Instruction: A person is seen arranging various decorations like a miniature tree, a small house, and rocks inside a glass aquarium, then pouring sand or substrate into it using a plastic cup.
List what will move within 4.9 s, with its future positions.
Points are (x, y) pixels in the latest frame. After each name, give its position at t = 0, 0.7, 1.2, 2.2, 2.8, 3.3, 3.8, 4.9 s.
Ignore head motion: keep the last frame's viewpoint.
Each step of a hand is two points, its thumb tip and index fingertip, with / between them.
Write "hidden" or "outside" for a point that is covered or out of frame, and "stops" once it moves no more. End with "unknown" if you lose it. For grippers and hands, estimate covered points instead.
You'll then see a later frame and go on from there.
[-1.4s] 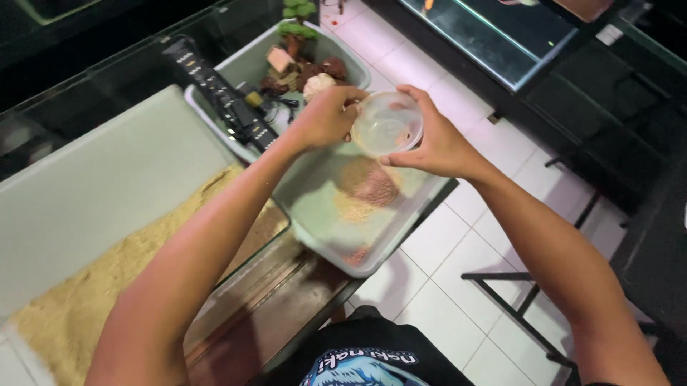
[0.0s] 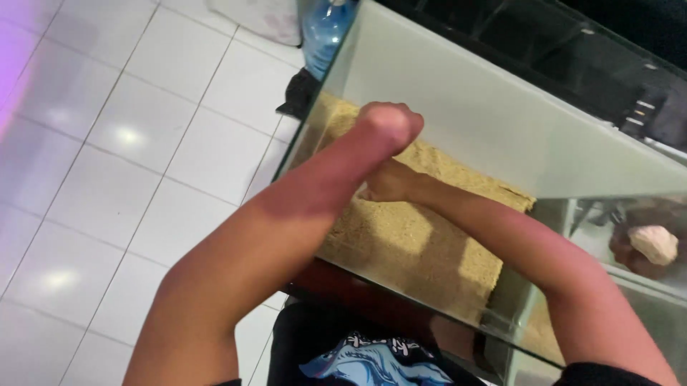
clear plastic cup: hidden (377, 190) (508, 190) outside outside outside (636, 230) hidden
left hand: (402, 143)/(407, 134) (406, 136)/(403, 127) (511, 140)/(490, 152) (624, 329)/(608, 317) (638, 326)/(631, 313) outside (595, 179)/(613, 181) (388, 122)/(387, 118)
right hand: (359, 196)/(356, 176) (381, 229)/(366, 156) (485, 241)/(544, 152) outside outside outside (600, 290)/outside (342, 183)/(340, 167)

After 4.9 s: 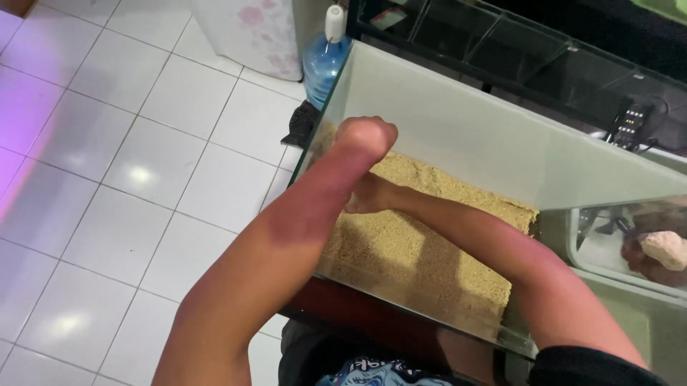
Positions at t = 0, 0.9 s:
left hand: (380, 152)/(380, 147) (593, 133)/(539, 170)
right hand: (342, 211)/(339, 195) (533, 243)/(594, 167)

